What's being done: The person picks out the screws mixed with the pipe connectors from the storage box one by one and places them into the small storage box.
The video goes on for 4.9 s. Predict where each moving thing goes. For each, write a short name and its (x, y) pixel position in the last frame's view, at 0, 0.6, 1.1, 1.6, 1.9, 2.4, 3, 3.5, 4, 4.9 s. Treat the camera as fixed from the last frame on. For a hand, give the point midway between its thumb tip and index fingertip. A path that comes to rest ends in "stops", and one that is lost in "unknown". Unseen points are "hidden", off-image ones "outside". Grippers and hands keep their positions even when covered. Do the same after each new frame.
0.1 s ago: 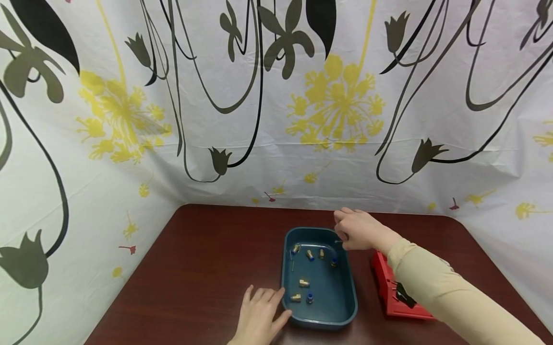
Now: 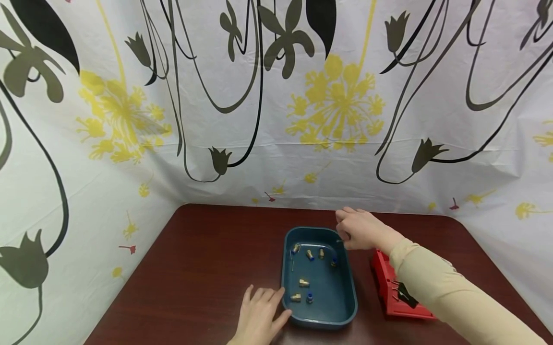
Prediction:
thin metal screw: (340, 241) (362, 238) (385, 240) (398, 249) (400, 254) (398, 265) (396, 279) hidden hidden hidden
right hand: (352, 243) (374, 242) (397, 245) (411, 254) (412, 259) (410, 270) (409, 282) (407, 286) (410, 273) (389, 236)

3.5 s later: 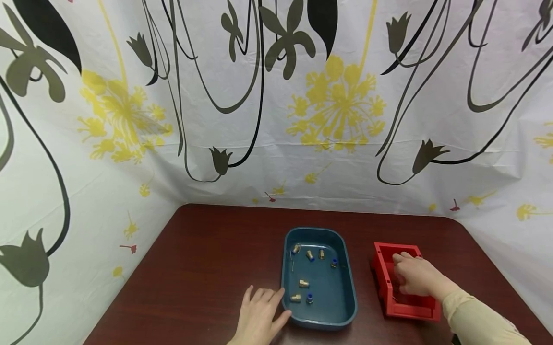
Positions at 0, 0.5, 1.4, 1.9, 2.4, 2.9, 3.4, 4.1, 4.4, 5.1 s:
right hand: (407, 287) (410, 274) (390, 237) (362, 230) (334, 231) (310, 243) (300, 251) (299, 258) (299, 262) (300, 267)

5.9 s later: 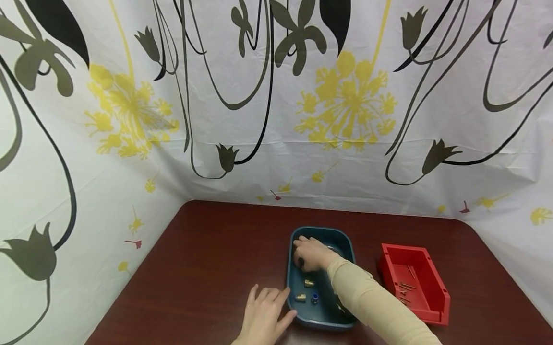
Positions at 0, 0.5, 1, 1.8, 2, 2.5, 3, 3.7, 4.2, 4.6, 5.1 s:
thin metal screw: hidden hidden hidden hidden hidden hidden (317, 246) (336, 241) (352, 238) (367, 238) (385, 241)
right hand: (306, 268) (310, 269) (310, 271) (311, 270) (312, 266) (315, 256) (324, 248) (342, 242) (360, 240) (374, 239) (391, 243)

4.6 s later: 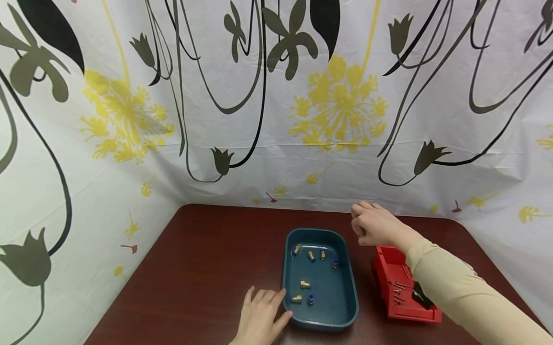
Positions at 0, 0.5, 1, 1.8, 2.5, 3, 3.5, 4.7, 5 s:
thin metal screw: (359, 238) (377, 240) (392, 248) (400, 266) hidden hidden hidden hidden hidden
right hand: (366, 238) (383, 242) (398, 251) (407, 269) (408, 280) (408, 283) (407, 271) (349, 232) (334, 233)

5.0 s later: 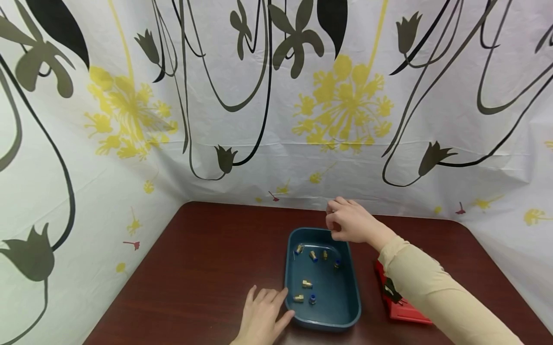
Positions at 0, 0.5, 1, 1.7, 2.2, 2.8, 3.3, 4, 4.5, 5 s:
right hand: (338, 234) (317, 239) (307, 249) (305, 255) (304, 259) (302, 259) (304, 262) stops

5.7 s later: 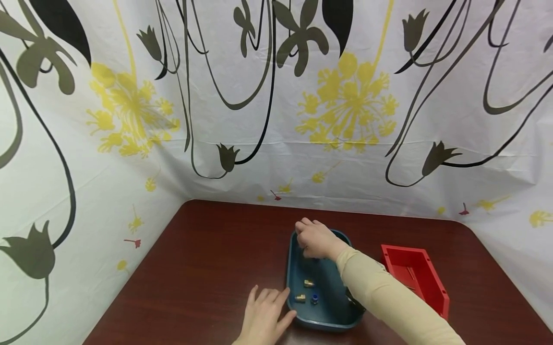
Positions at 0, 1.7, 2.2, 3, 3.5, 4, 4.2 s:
thin metal screw: hidden (364, 239) (385, 243) (404, 255) (404, 264) (403, 272) (402, 272)
right hand: (311, 251) (373, 237) (394, 241) (412, 255) (411, 265) (410, 273) (409, 273)

